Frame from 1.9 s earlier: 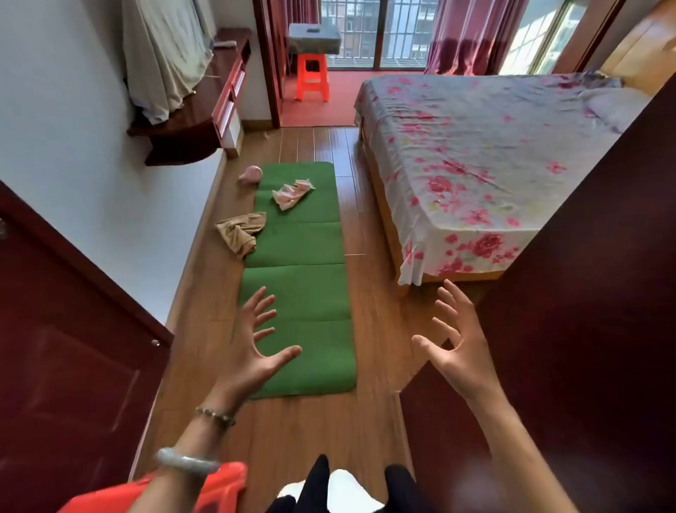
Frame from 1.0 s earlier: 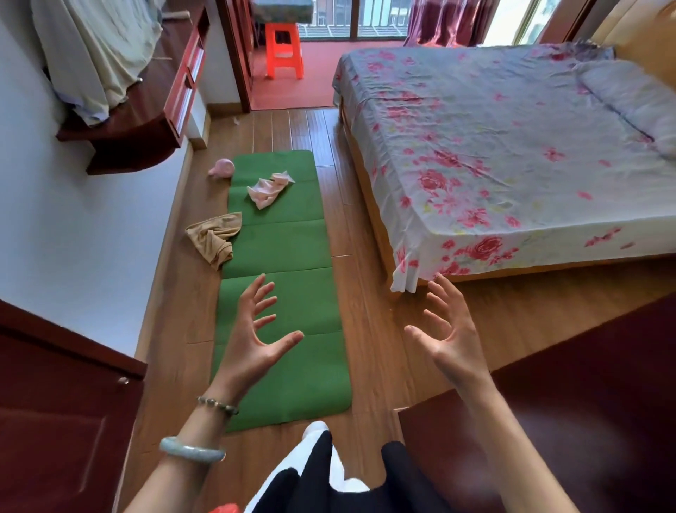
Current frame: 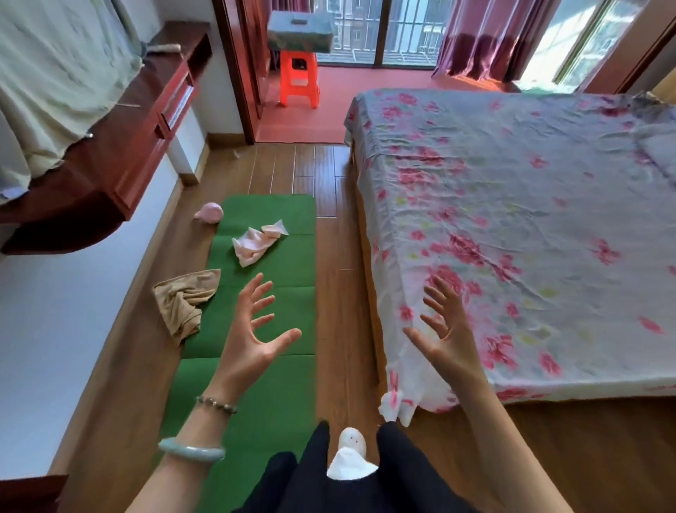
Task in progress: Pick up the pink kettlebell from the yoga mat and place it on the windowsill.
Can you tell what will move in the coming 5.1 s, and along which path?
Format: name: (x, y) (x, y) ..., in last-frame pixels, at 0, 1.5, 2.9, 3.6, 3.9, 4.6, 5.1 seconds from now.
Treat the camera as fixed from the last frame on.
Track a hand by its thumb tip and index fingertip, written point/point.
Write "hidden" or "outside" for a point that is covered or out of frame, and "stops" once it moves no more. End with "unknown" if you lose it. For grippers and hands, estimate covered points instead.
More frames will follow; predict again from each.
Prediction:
left hand: (302, 333)/(265, 271) (302, 71)/(282, 50) (251, 17)/(227, 18) (224, 30)/(208, 31) (227, 37)/(217, 39) (222, 129)/(214, 139) (224, 192)/(213, 201)
right hand: (399, 328)/(430, 277) (351, 66)/(360, 44) (266, 4)/outside (219, 12)/(198, 3) (216, 27)/(195, 21) (214, 126)/(204, 125) (214, 189)/(206, 192)

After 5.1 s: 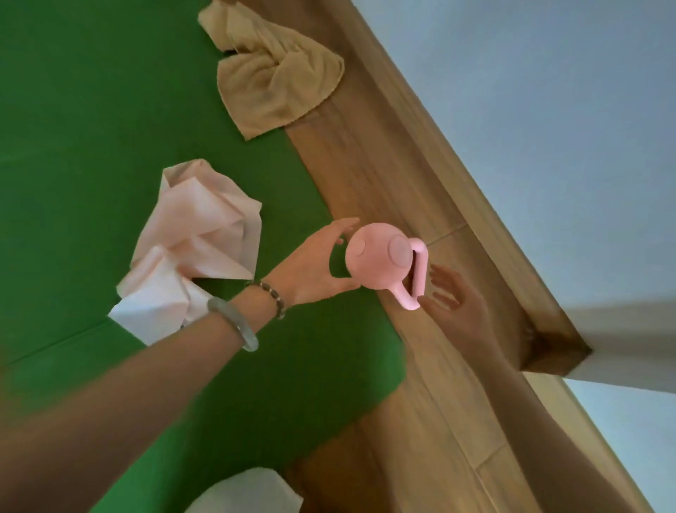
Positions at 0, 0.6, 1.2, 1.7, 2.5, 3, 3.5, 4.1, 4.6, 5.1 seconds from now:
pink kettlebell: (386, 260) (395, 261) (363, 262) (335, 277) (343, 284) (251, 363) hidden hidden hidden hidden
left hand: (362, 285)/(359, 220) (375, 294)/(393, 242) (327, 311)/(331, 258) (352, 244)/(346, 220) (301, 269)/(315, 273) (71, 327)/(183, 347) unknown
right hand: (417, 300)/(428, 270) (412, 292)/(418, 286) (404, 280)/(408, 261) (368, 267)/(360, 249) (363, 267)/(370, 267) (357, 259)/(418, 315) unknown

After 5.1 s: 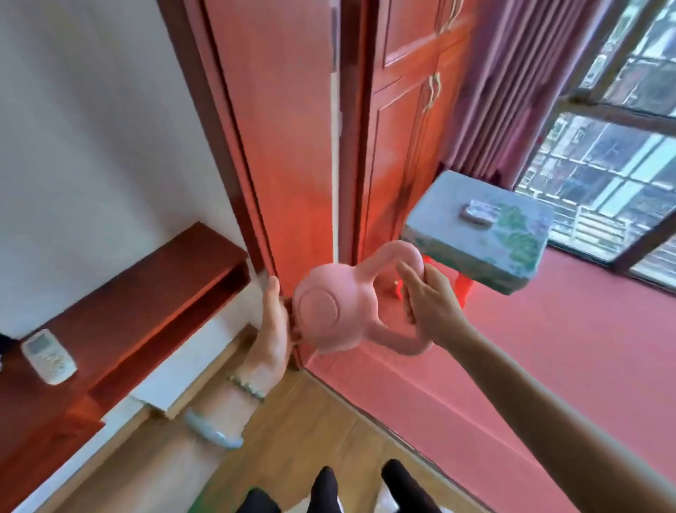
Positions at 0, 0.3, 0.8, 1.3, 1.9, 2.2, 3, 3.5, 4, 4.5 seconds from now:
pink kettlebell: (351, 305) (471, 280) (591, 251) outside outside outside outside outside outside outside
left hand: (275, 277)/(318, 291) (405, 241)/(437, 268) (555, 192)/(558, 237) outside outside outside outside outside outside outside
right hand: (398, 263)/(403, 286) (527, 248)/(530, 272) (664, 246)/(661, 260) outside outside outside outside outside outside outside

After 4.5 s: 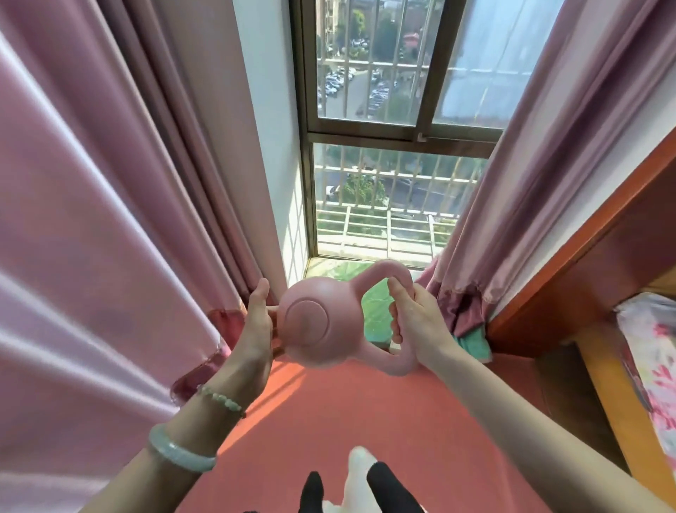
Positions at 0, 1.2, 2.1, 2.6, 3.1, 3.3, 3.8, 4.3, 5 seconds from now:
pink kettlebell: (337, 320) (348, 187) (343, 248) (338, 263) (337, 260) (337, 261) (338, 274) (336, 283) (338, 266)
left hand: (262, 280)/(307, 312) (312, 164)/(333, 191) (321, 244)/(334, 261) (324, 262)/(334, 271) (329, 259)/(333, 264) (328, 262)/(330, 267) (327, 282)/(327, 282) (322, 294)/(323, 290) (340, 220)/(333, 214)
right hand: (390, 279)/(391, 297) (375, 167)/(376, 175) (348, 231)/(352, 235) (339, 251)/(343, 252) (337, 262)/(337, 261) (340, 269)/(335, 264) (347, 292)/(341, 287) (349, 310)/(341, 298) (353, 225)/(353, 216)

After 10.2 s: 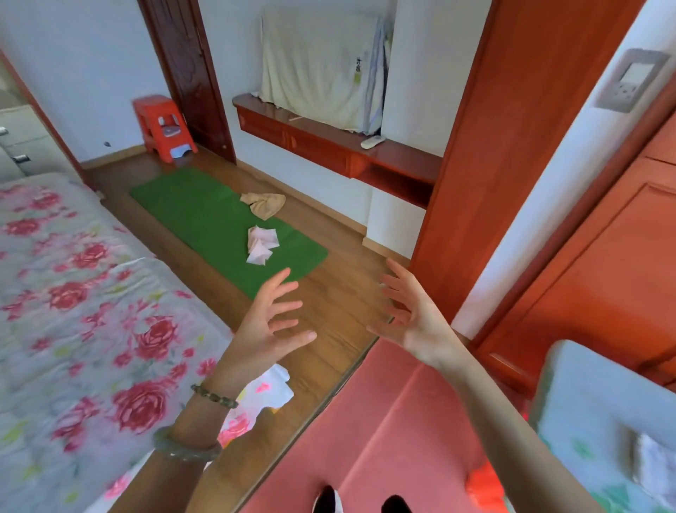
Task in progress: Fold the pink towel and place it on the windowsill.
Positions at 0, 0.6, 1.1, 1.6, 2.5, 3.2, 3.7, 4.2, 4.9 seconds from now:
left hand: (319, 334)/(292, 269) (301, 215)/(278, 183) (287, 162)/(262, 146) (228, 137)/(207, 124) (170, 112)/(159, 99) (187, 100)/(188, 88) (202, 120)/(212, 111) (231, 178)/(241, 171) (249, 230)/(255, 224)
right hand: (365, 328)/(383, 258) (336, 205)/(342, 162) (312, 154)/(311, 131) (258, 137)/(258, 116) (206, 115)/(214, 102) (217, 107)/(231, 99) (220, 126)/(235, 119) (243, 180)/(254, 175) (258, 231)/(266, 230)

